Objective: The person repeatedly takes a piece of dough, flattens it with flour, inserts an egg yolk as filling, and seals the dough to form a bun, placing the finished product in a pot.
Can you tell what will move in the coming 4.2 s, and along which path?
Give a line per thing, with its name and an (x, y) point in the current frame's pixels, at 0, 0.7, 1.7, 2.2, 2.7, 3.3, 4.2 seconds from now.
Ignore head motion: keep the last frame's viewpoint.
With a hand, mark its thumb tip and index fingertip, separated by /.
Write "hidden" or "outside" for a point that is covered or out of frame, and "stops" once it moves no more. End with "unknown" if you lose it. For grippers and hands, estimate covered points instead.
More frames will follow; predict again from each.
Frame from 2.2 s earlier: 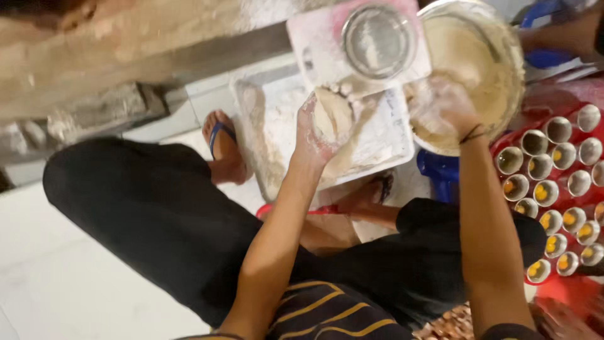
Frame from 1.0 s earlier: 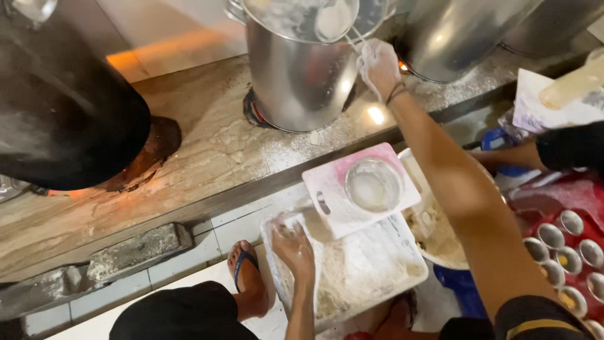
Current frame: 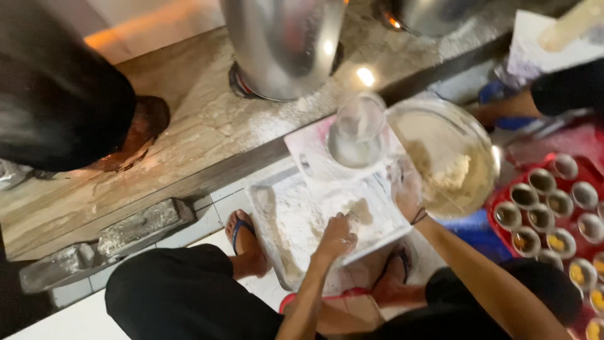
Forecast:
metal mesh strainer: (361, 118) (349, 142) stops
metal dough scoop: hidden (422, 188) (444, 196) (453, 188) (463, 169) (436, 187) (436, 187)
pale dough piece: hidden hidden (427, 187) (439, 186) (423, 166) (310, 200) (334, 208)
left hand: (355, 238)/(353, 228) (337, 229)/(320, 216) (396, 198)/(398, 187) (436, 171)/(446, 172) (410, 148)/(432, 144) (291, 187)/(308, 182) (330, 194)/(337, 192)
right hand: (401, 169)/(394, 169) (435, 185)/(435, 191) (457, 209)/(458, 202) (486, 203)/(479, 195) (474, 185)/(474, 183) (333, 227)/(329, 218) (352, 198)/(349, 187)

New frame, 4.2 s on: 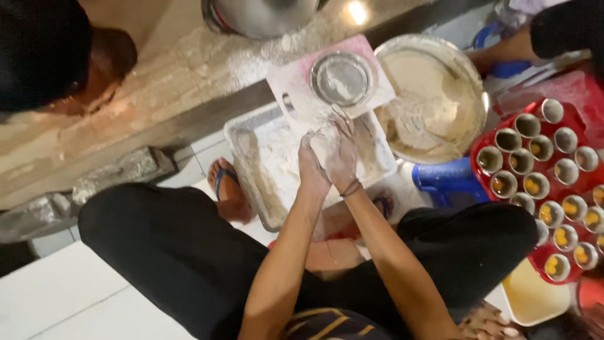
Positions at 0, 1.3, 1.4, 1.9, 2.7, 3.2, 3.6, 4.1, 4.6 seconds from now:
pale dough piece: (323, 148) (283, 152) (286, 152) (318, 149) (325, 146) (322, 134) (345, 119) (338, 100) (359, 112)
left hand: (319, 134)/(327, 132) (268, 138)/(279, 133) (274, 137)/(282, 136) (311, 129)/(324, 136) (305, 124)/(325, 115) (305, 127)/(322, 118) (330, 79)/(350, 89) (362, 120)/(317, 81) (332, 85)/(323, 72)
right hand: (342, 136)/(339, 126) (302, 177)/(303, 166) (309, 178)/(306, 168) (326, 164)/(322, 140) (334, 152)/(329, 123) (346, 168)/(337, 147) (340, 159)/(344, 151) (330, 151)/(335, 139) (347, 145)/(347, 134)

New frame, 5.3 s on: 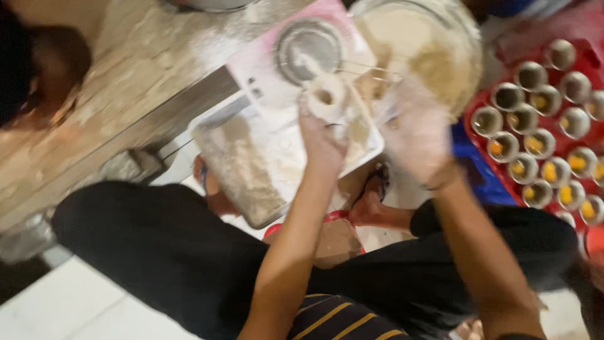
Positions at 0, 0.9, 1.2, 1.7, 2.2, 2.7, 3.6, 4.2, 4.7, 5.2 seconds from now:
pale dough piece: (326, 97) (361, 113) (362, 121) (360, 127) (366, 129) (365, 131) (384, 121) (410, 116) (390, 126) (319, 137)
small metal cup: (522, 118) (522, 114) (543, 110) (539, 101) (552, 109) (537, 104) (447, 103) (539, 75) (556, 111) (513, 114)
left hand: (307, 90)/(326, 83) (350, 100)/(357, 95) (349, 112)/(359, 108) (347, 117)/(358, 115) (355, 119)/(363, 118) (355, 120)/(361, 118) (372, 106)/(383, 110) (396, 101)/(408, 94) (380, 109)/(390, 109) (306, 122)/(314, 122)
right hand: (404, 79)/(382, 75) (495, 118)/(561, 98) (516, 121)/(553, 100) (516, 110)/(542, 89) (524, 116)/(554, 103) (511, 107)/(537, 98) (415, 144)/(423, 84) (473, 101)/(489, 56) (521, 119)/(537, 114) (492, 105)/(512, 92)

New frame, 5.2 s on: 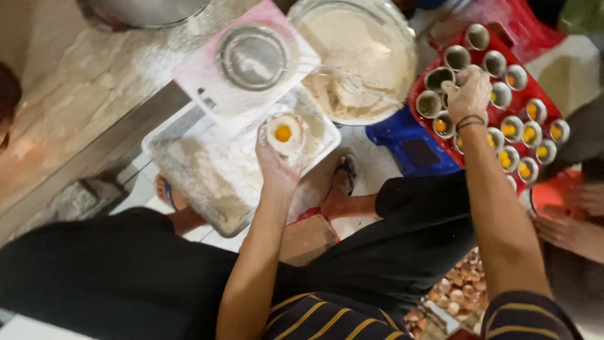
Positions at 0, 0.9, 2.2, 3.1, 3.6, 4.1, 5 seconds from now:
pale dough piece: (284, 134) (250, 131) (253, 140) (233, 138) (242, 139) (244, 140) (250, 122)
left hand: (270, 121)/(278, 120) (238, 119)/(250, 116) (254, 125)/(259, 111) (209, 128)/(219, 120) (231, 128)/(240, 122) (234, 128)/(241, 127) (237, 110)/(249, 103)
right hand: (438, 92)/(452, 79) (269, 155)/(254, 142) (246, 147)/(249, 129) (265, 146)/(271, 137) (246, 158)/(247, 143) (239, 148)/(239, 138) (334, 86)/(326, 71)

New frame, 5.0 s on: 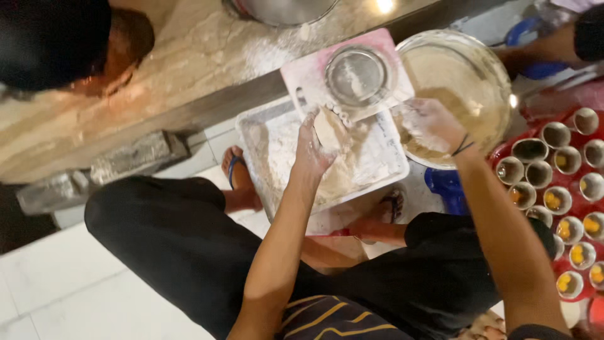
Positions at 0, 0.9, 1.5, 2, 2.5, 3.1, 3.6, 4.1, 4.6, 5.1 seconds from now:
metal mesh strainer: (356, 76) outside (340, 21) (358, 84) (354, 79) stops
metal dough scoop: hidden hidden hidden hidden (447, 133) (435, 138) (472, 127) (521, 111) (474, 130) (440, 141)
pale dough piece: (329, 129) outside hidden hidden hidden hidden hidden hidden hidden hidden
pale dough piece: hidden hidden hidden hidden hidden hidden (435, 121) (454, 114) (381, 101) (293, 152)
left hand: (322, 116)/(334, 113) (267, 131)/(275, 139) (288, 131)/(287, 155) (336, 169)/(326, 164) (315, 166)/(303, 162) (329, 181)/(319, 180) (418, 114)/(414, 111) (446, 97)/(462, 100) (367, 70)/(390, 70) (271, 132)/(296, 125)
right hand: (415, 120)/(411, 105) outside outside (398, 128)/(397, 115) (447, 144)/(449, 150) (431, 151)/(432, 158) (477, 138)/(470, 137) (510, 131)/(497, 124) (477, 149)/(474, 143) (330, 172)/(332, 172)

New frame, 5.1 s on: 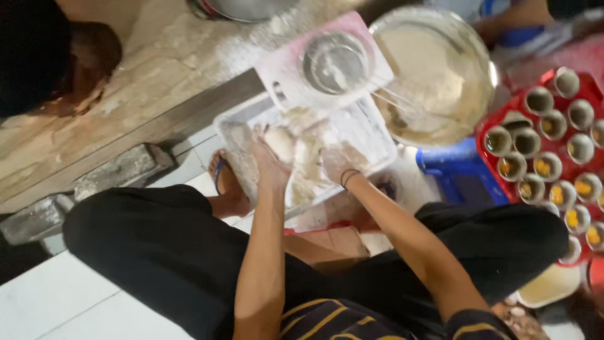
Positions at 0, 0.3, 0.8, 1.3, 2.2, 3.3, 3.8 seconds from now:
pale dough piece: (279, 144) (304, 145) (303, 142) (293, 139) (312, 132) (307, 133) (305, 129)
left hand: (254, 125)/(279, 115) (283, 128)/(303, 124) (290, 112)/(301, 109) (274, 126)/(290, 130) (294, 122)/(306, 122) (291, 116)/(304, 109) (291, 117)/(305, 111)
right hand: (320, 161)/(322, 160) (315, 144)/(313, 130) (332, 119)/(335, 107) (317, 129)/(317, 117) (317, 150)/(309, 131) (315, 134)/(310, 116) (316, 144)/(308, 121)

